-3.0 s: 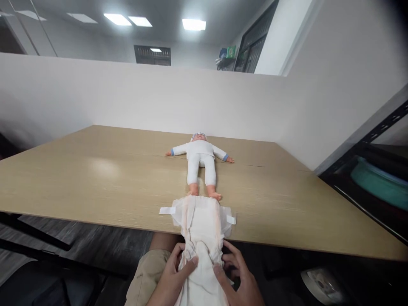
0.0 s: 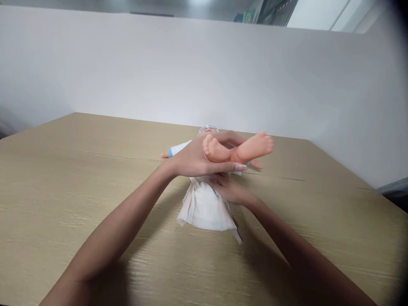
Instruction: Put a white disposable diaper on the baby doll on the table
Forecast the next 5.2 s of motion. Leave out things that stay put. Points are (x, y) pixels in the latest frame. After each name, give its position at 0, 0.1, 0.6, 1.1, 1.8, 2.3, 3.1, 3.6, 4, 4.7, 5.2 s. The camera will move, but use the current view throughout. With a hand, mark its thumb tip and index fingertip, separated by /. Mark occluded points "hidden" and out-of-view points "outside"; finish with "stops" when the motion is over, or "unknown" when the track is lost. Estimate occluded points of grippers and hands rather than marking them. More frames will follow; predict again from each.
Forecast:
baby doll in white outfit: (210, 153) (212, 156) (217, 170) (210, 168) (208, 188) stops
white disposable diaper: (208, 204) (206, 205) (214, 220) (214, 220) (211, 206) (214, 168) (213, 193) (215, 202) (212, 203) (211, 203) (217, 208)
left hand: (246, 171)/(251, 152) (246, 180)/(251, 159) (220, 214)/(229, 189) (167, 213)/(193, 210) (191, 212)/(194, 207) (205, 148)/(202, 152) (199, 165)/(198, 173) (220, 168)/(218, 165) (238, 194)/(232, 181) (231, 194)/(229, 179) (229, 189)/(229, 170)
right hand: (212, 180)/(206, 172) (219, 186)/(212, 178) (238, 204)/(227, 182) (246, 216)/(227, 213) (228, 219)/(220, 207) (228, 156)/(228, 162) unknown

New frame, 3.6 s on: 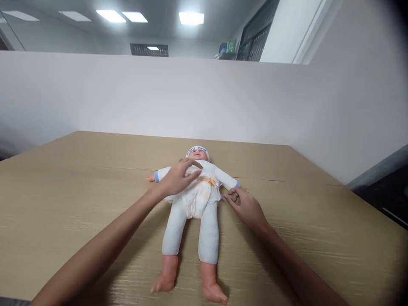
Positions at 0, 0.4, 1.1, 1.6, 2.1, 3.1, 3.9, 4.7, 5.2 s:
baby doll in white outfit: (196, 192) (196, 192) (196, 192) (196, 192) (196, 192) (196, 192) (196, 192) (194, 183) (194, 183)
white disposable diaper: (196, 197) (196, 199) (193, 198) (195, 199) (184, 195) (185, 193) (180, 193) (191, 195) (190, 194)
left hand: (201, 170)/(201, 169) (219, 192)/(215, 182) (214, 193)/(212, 181) (210, 188)/(210, 172) (168, 190)/(165, 186) (182, 170)/(184, 174) (181, 197)/(181, 200) (190, 211)/(180, 213) (189, 211)/(183, 211)
right hand: (226, 195)/(229, 196) (223, 197)/(231, 203) (207, 178)/(212, 186) (214, 197)/(205, 183) (188, 181)/(185, 179) (185, 174)/(181, 164) (196, 204)/(188, 204) (198, 216)/(199, 214) (198, 220)/(196, 213)

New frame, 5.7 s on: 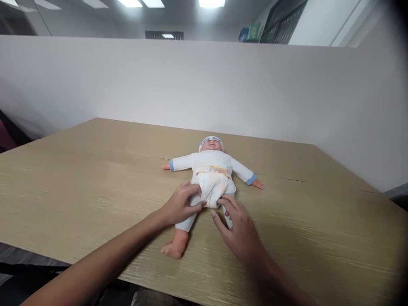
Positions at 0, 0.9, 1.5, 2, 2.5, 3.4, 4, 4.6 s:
left hand: (206, 201)/(197, 202) (205, 201)/(200, 195) (205, 194)/(203, 194) (205, 195)/(202, 194) (205, 195)/(202, 194) (205, 194)/(202, 194) (204, 195)/(203, 194) (208, 196)/(208, 194)
right hand: (215, 210)/(214, 205) (220, 208)/(217, 202) (219, 210)/(218, 204) (217, 211)/(217, 204) (219, 203)/(224, 199) (218, 209)/(219, 201) (222, 201)/(225, 203) (219, 200)/(220, 202)

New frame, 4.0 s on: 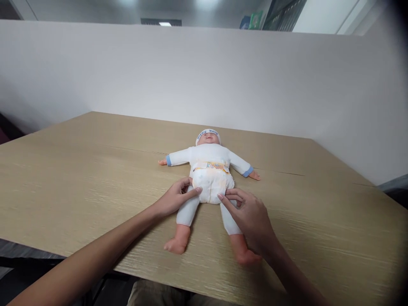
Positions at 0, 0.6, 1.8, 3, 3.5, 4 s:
baby doll in white outfit: (209, 171) (209, 172) (211, 173) outside outside outside
white disposable diaper: (210, 182) (211, 182) (212, 183) outside outside outside
left hand: (202, 188)/(201, 188) (206, 190)/(206, 188) (186, 164)/(183, 151) unknown
right hand: (220, 195)/(223, 196) (217, 194)/(218, 196) (247, 173)/(250, 164) outside unknown

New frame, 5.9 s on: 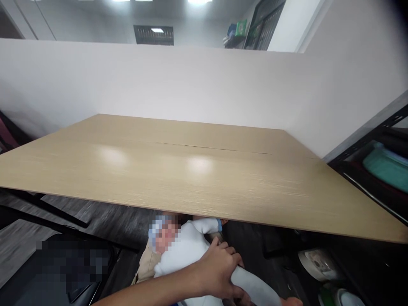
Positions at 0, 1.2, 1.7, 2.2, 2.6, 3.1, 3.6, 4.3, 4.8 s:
baby doll in white outfit: (198, 265) (186, 272) (187, 272) (187, 276) (184, 277) (180, 277) (193, 281) (208, 217) (207, 205)
white disposable diaper: (224, 276) (212, 244) (216, 247) (219, 250) (221, 253) (215, 228) stops
left hand: (249, 303)/(239, 267) outside/(231, 280) outside/(227, 281) (233, 293)/(225, 286) (232, 295)/(223, 289) (221, 295)/(223, 288) (164, 294)/(163, 277) (181, 195)/(179, 183) (177, 186)/(171, 179)

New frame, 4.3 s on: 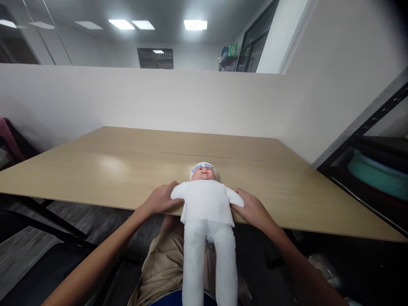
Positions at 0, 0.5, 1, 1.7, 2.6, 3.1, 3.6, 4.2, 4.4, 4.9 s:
baby doll in white outfit: (207, 219) (205, 206) (203, 174) (203, 154) stops
white disposable diaper: (213, 230) (213, 230) (213, 230) (213, 230) (213, 230) (211, 245) (210, 236) (205, 231) stops
left hand: (181, 199)/(180, 189) (178, 192)/(172, 185) (183, 165)/(175, 163) (182, 151)/(178, 146) (195, 229)/(197, 234) unknown
right hand: (231, 201)/(228, 196) (231, 196)/(234, 195) (223, 168)/(226, 169) (221, 153)/(223, 150) (236, 233)/(233, 233) (219, 237)/(219, 239) (223, 249)/(225, 232) (222, 227)/(230, 222) (213, 217)/(214, 206) (195, 205)/(195, 191)

